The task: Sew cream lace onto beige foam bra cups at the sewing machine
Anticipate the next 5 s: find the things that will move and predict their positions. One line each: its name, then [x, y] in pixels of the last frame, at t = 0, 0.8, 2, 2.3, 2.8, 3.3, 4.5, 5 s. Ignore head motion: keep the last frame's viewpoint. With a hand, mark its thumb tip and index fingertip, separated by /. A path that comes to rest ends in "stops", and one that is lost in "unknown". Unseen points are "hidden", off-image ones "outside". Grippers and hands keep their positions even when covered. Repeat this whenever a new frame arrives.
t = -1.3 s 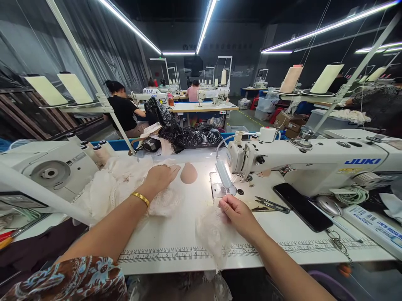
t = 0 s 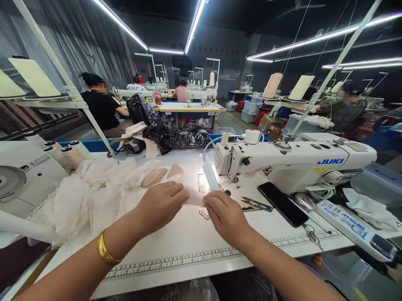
cream lace piece: [201, 203] [212, 205] [210, 206] [211, 206] [209, 202] [205, 197] [195, 229] [199, 226]
beige foam bra cup: [195, 197] [213, 201] [213, 198] [214, 198] [212, 195] [205, 194] [210, 234] [214, 230]
left hand: [188, 200]/[184, 206] [209, 203]/[208, 210] [217, 193]/[216, 199] [218, 193]/[218, 198] [215, 191]/[213, 196] [201, 194]/[206, 195] [205, 212]/[208, 212] [199, 207]/[204, 207]
right hand: [218, 204]/[210, 207] [228, 205]/[219, 210] [231, 199]/[221, 198] [230, 199]/[222, 199] [230, 199]/[221, 199] [224, 221]/[221, 211] [227, 232]/[230, 238] [232, 226]/[236, 234]

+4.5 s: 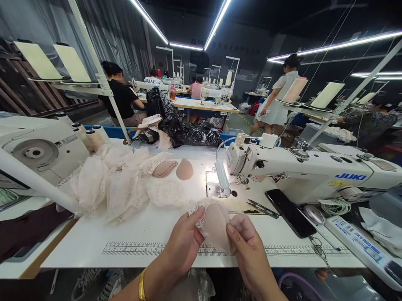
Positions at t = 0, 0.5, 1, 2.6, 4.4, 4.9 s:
cream lace piece: [202, 219] [206, 217] [206, 214] [225, 231] hidden [227, 200]
beige foam bra cup: [217, 226] [220, 223] [222, 222] [223, 204] hidden [225, 196]
left hand: [214, 205]/[216, 206] [208, 200]/[213, 200] [222, 200]/[219, 196] [217, 213]/[215, 216] unknown
right hand: [233, 227]/[234, 233] [238, 223]/[240, 231] [237, 222]/[240, 224] [238, 196]/[230, 200] unknown

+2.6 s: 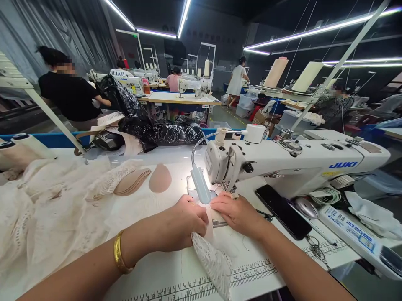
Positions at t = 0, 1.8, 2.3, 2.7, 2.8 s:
cream lace piece: [212, 259] hidden [212, 213] stops
beige foam bra cup: [208, 222] hidden [210, 208] stops

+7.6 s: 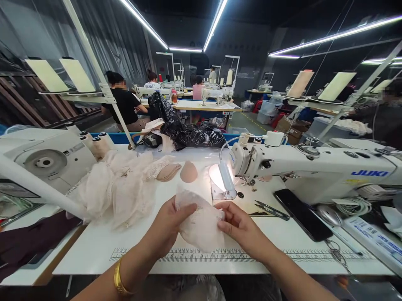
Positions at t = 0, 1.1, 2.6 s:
cream lace piece: [201, 223] [209, 231] [220, 203]
beige foam bra cup: [188, 172] [192, 170] [223, 201]
left hand: [204, 203]/[203, 203] [200, 164]/[196, 167] [218, 204]/[220, 211]
right hand: [223, 222]/[219, 209] [226, 199]/[226, 210] [237, 202]/[231, 208]

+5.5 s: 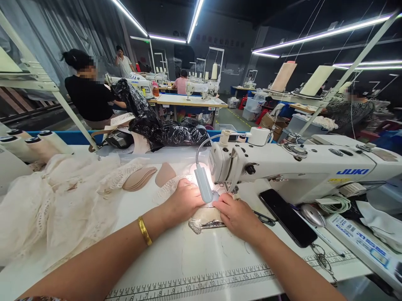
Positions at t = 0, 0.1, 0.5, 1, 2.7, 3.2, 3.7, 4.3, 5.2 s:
cream lace piece: [204, 214] [204, 214] [198, 199] [172, 242] [201, 261] [218, 257] [221, 243] [221, 240] [213, 228]
beige foam bra cup: [208, 206] [208, 206] [199, 197] [180, 249] [197, 249] [213, 225] [217, 220] [217, 218] [210, 213]
right hand: [231, 210]/[221, 211] [231, 209]/[221, 208] [219, 211]/[214, 210] [201, 262]/[196, 247] unknown

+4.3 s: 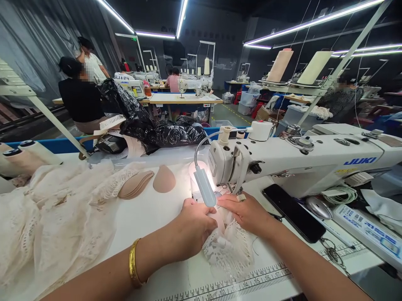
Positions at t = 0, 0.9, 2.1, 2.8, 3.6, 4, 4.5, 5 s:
cream lace piece: [227, 244] [218, 232] [208, 215] [212, 214] [212, 213] [213, 213] stops
beige foam bra cup: [221, 222] [214, 215] [207, 209] [213, 218] [214, 211] [214, 212] stops
right hand: [239, 206]/[221, 206] [237, 208]/[227, 216] [224, 216]/[218, 215] [237, 202]/[234, 208] [228, 207]/[218, 199] [229, 206]/[222, 201] [234, 198]/[229, 198] [236, 198]/[231, 201]

